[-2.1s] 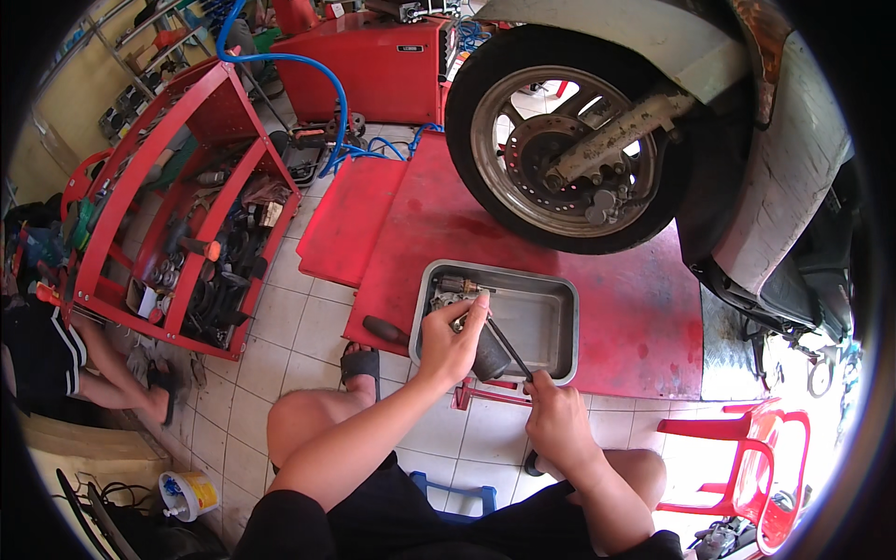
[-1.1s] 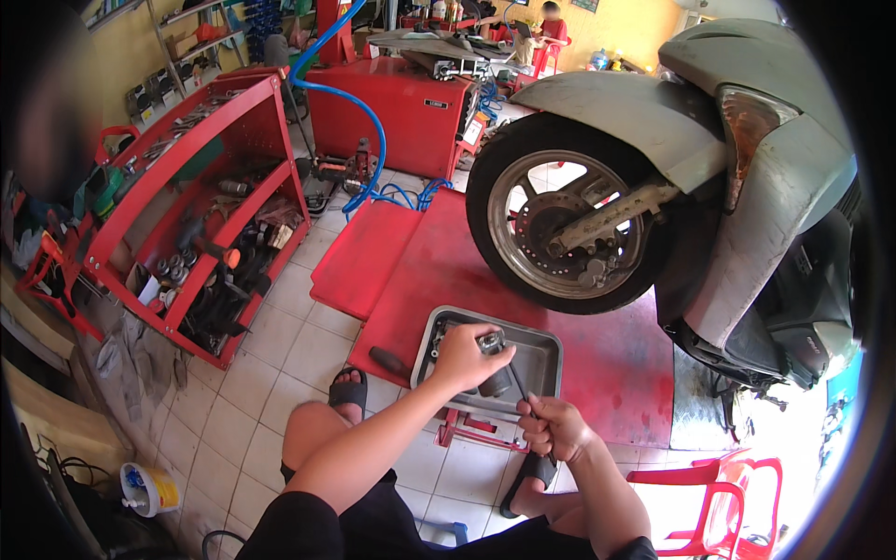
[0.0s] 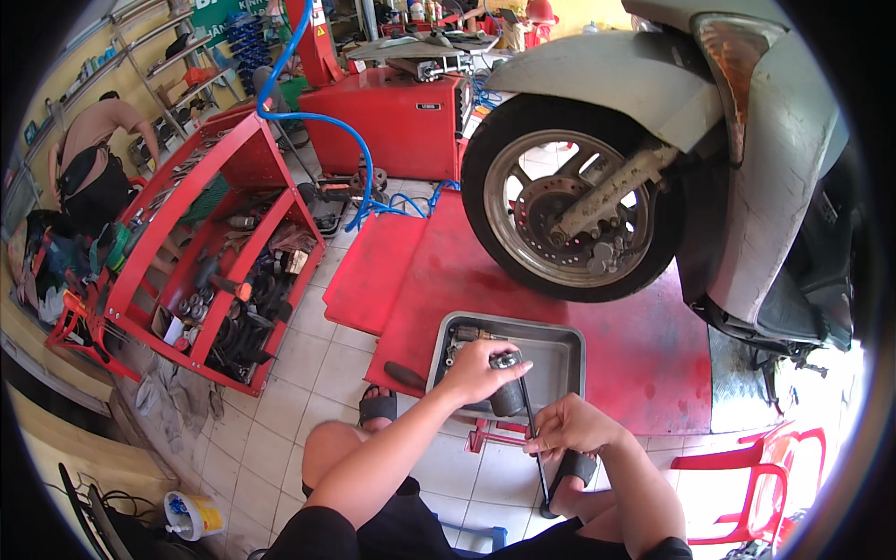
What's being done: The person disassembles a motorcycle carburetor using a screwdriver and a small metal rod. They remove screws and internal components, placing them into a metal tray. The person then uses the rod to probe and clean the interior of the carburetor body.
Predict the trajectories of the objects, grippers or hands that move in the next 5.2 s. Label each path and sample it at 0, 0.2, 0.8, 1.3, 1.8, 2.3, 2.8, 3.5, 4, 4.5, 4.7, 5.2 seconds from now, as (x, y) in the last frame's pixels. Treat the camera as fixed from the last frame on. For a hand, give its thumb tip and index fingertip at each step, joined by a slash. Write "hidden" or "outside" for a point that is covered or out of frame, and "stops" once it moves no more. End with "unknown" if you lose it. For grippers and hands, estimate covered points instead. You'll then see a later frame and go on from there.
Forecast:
long black screwdriver rod: (533, 434) (533, 429) (553, 419) (559, 422) (539, 437) stops
left hand: (528, 368)/(515, 356) (523, 360)/(518, 360) (534, 351)/(525, 347) (528, 351)/(529, 349) (511, 351)/(514, 357) stops
right hand: (526, 447)/(535, 445) (524, 441)/(528, 439) (551, 433)/(541, 417) (558, 439)/(546, 421) (541, 444)/(515, 421) (536, 442)/(514, 422) stops

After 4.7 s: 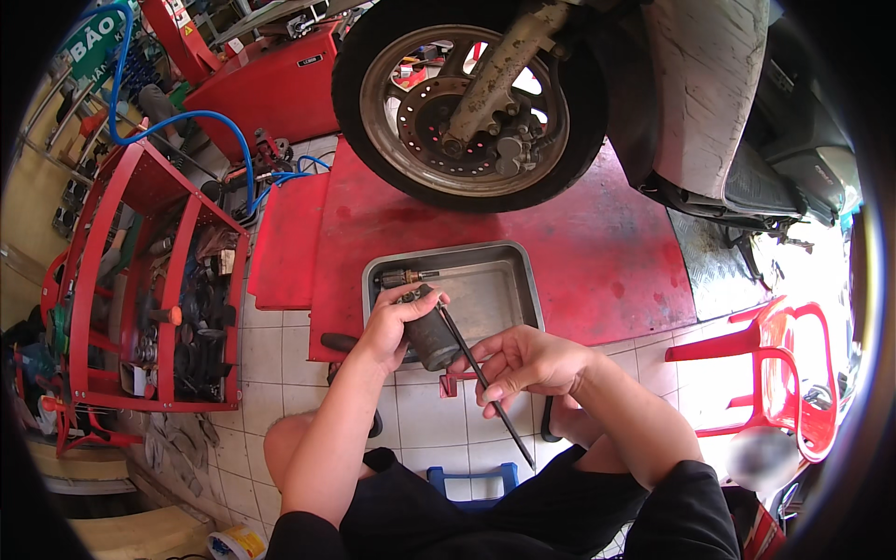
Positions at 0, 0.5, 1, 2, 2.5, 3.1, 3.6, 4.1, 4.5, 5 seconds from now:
dark cylindrical metal motor body: (430, 333) (430, 333) (431, 331) (428, 331) (448, 356) (448, 363) (443, 358) (437, 339) (389, 312) (399, 322)
long black screwdriver rod: (486, 385) (492, 384) (493, 380) (488, 368) (498, 314) (503, 324) (487, 314) (494, 285) (518, 321) (533, 319)
left hand: (432, 290)/(441, 299) (433, 291)/(441, 299) (433, 291)/(440, 299) (433, 297)/(434, 293) (458, 318)/(459, 312) (461, 327)/(468, 322) (438, 305)/(464, 310) (420, 282)/(439, 291) (354, 263)/(368, 269) (362, 270)/(385, 282)
right hand: (485, 393)/(458, 375) (486, 385)/(464, 373) (484, 382)/(464, 367) (483, 363)/(467, 360) (473, 335)/(474, 307) (477, 342)/(473, 316) (461, 333)/(457, 308) (473, 294)/(479, 285) (495, 330)/(500, 325) (516, 334)/(512, 328)

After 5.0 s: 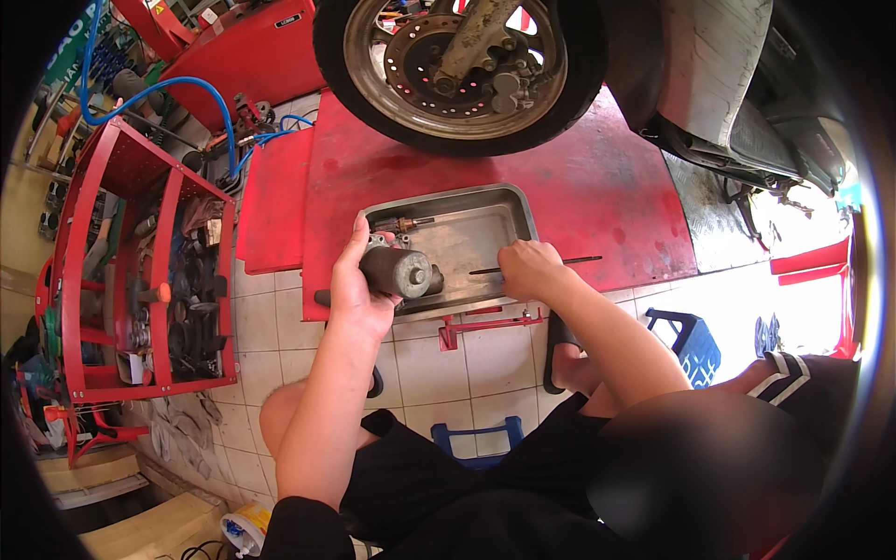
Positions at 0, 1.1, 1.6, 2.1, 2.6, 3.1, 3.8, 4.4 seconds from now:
dark cylindrical metal motor body: (398, 270) (406, 269) (447, 273) (435, 276) (409, 273) (404, 275) (397, 264) (384, 269)
long black screwdriver rod: (535, 265) (486, 275) (498, 277) (510, 279) hidden hidden (470, 275) (453, 254)
left hand: (355, 218)/(380, 229) (348, 223)/(411, 219) (407, 234)/(434, 243) (403, 242)/(418, 244) (376, 238)/(393, 239) (390, 245)/(392, 242) (377, 233)/(367, 225) (354, 231)/(378, 237)
right hand: (518, 281)/(514, 275) (502, 281)/(487, 270) (509, 286)/(499, 268) (507, 301)/(491, 284) (475, 310)/(476, 294) (461, 320)/(463, 272) (480, 288)/(477, 285) (483, 263)/(480, 250)

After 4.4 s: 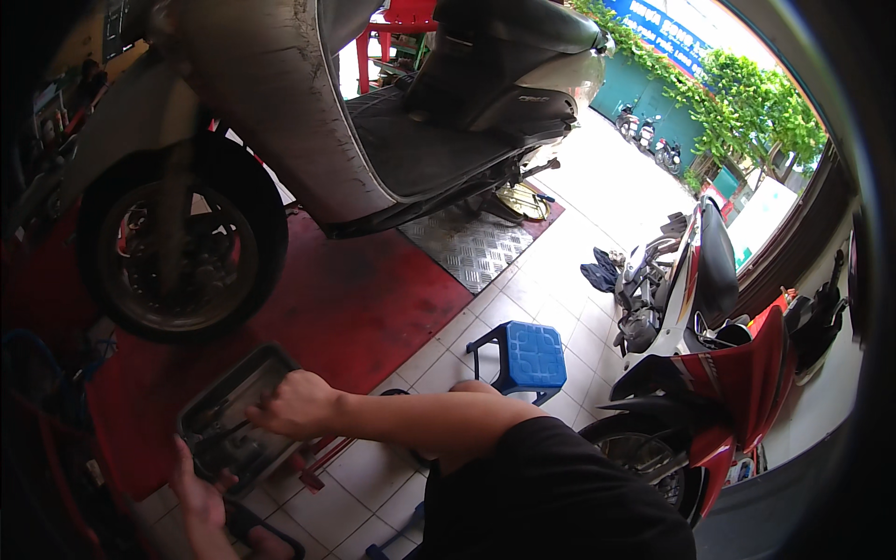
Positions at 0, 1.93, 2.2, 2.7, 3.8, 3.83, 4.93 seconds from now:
dark cylindrical metal motor body: (213, 456) (248, 446) (251, 445) (240, 444) (247, 441) (247, 440) (256, 441)
long black screwdriver rod: (246, 423) (284, 415) (282, 413) stops
left hand: (175, 437)/(196, 433) (209, 424)/(231, 431) (224, 427)/(229, 427) (215, 429)/(216, 424) (208, 420)/(223, 423) (207, 420)/(224, 424) (215, 421)/(231, 421)
right hand: (271, 418)/(264, 408) (295, 413)/(291, 403) (291, 421)/(278, 409) (292, 407)/(310, 404) (288, 404)/(296, 398) (288, 403)/(295, 397) (291, 410)/(286, 403)

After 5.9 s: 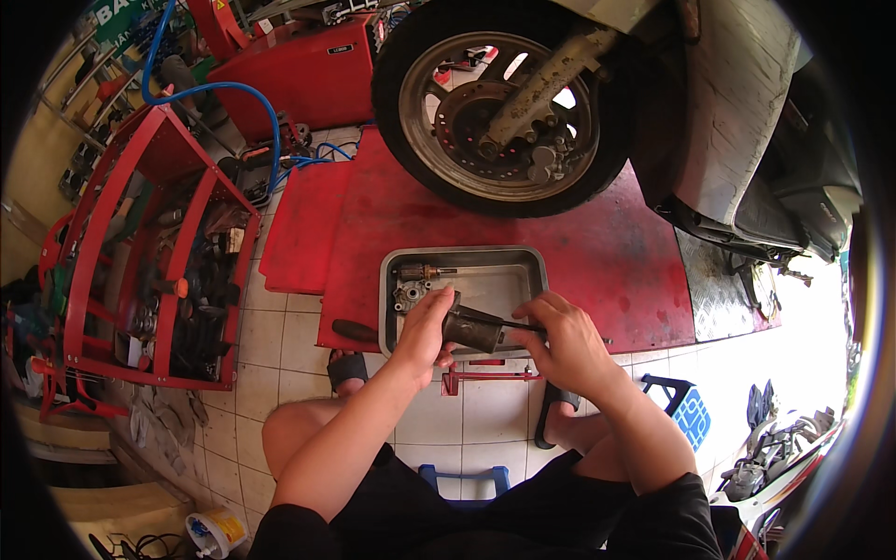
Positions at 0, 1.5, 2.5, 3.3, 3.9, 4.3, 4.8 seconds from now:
dark cylindrical metal motor body: (472, 329) (486, 355) (487, 352) (451, 310) (449, 311) (412, 315) (433, 301)
long black screwdriver rod: (521, 326) (500, 343) (499, 328) (545, 325) (554, 298) (539, 303) (517, 324)
left hand: (449, 286)/(460, 297) (479, 315)/(490, 325) (476, 320)/(491, 331) (419, 274)/(430, 282) (414, 274)/(434, 285) (395, 270)/(444, 270) (380, 268)/(425, 265)
right hand: (521, 335)/(529, 327) (496, 352)/(500, 339) (495, 352)/(501, 334) (536, 333)/(538, 329) (560, 302)/(556, 299) (543, 317)/(535, 293) (535, 334)/(532, 328)

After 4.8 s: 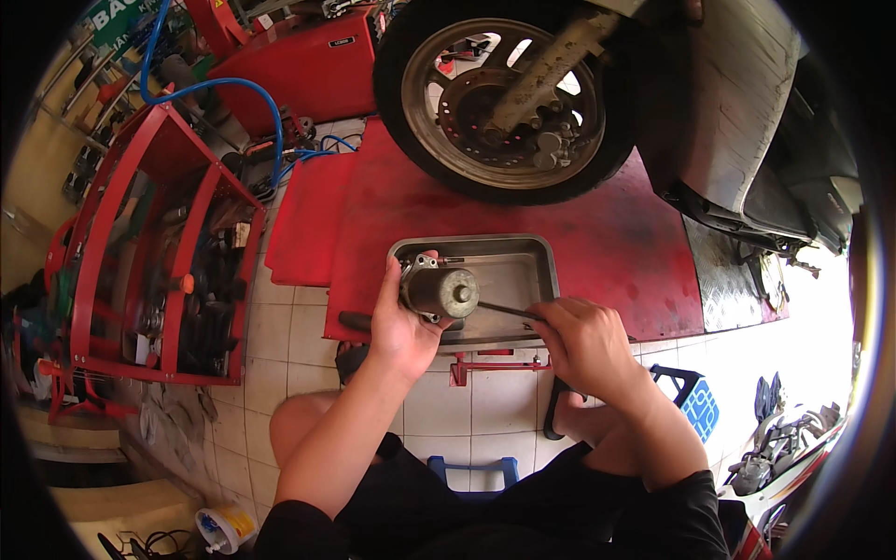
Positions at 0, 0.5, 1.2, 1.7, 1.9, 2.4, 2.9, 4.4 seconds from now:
dark cylindrical metal motor body: (440, 291) (455, 296) (469, 297) (483, 308) (469, 330) (418, 293) (406, 307) (424, 313)
long black screwdriver rod: (525, 314) (534, 333) (573, 323) (523, 354) (510, 361) (529, 293) (473, 351) (468, 354)
left hand: (385, 259)/(431, 255) (404, 263)/(442, 262) (414, 266)/(445, 252) (433, 272)/(485, 282) (444, 289)/(473, 300) (385, 276)/(409, 257) (359, 259)/(408, 267) (391, 261)/(412, 277)
right hand: (543, 324)/(540, 317) (535, 344)/(529, 334) (514, 334)/(524, 307) (505, 351)/(507, 298) (486, 367)/(486, 315) (537, 314)/(511, 310) (486, 360)/(461, 374) (482, 382)/(461, 366)

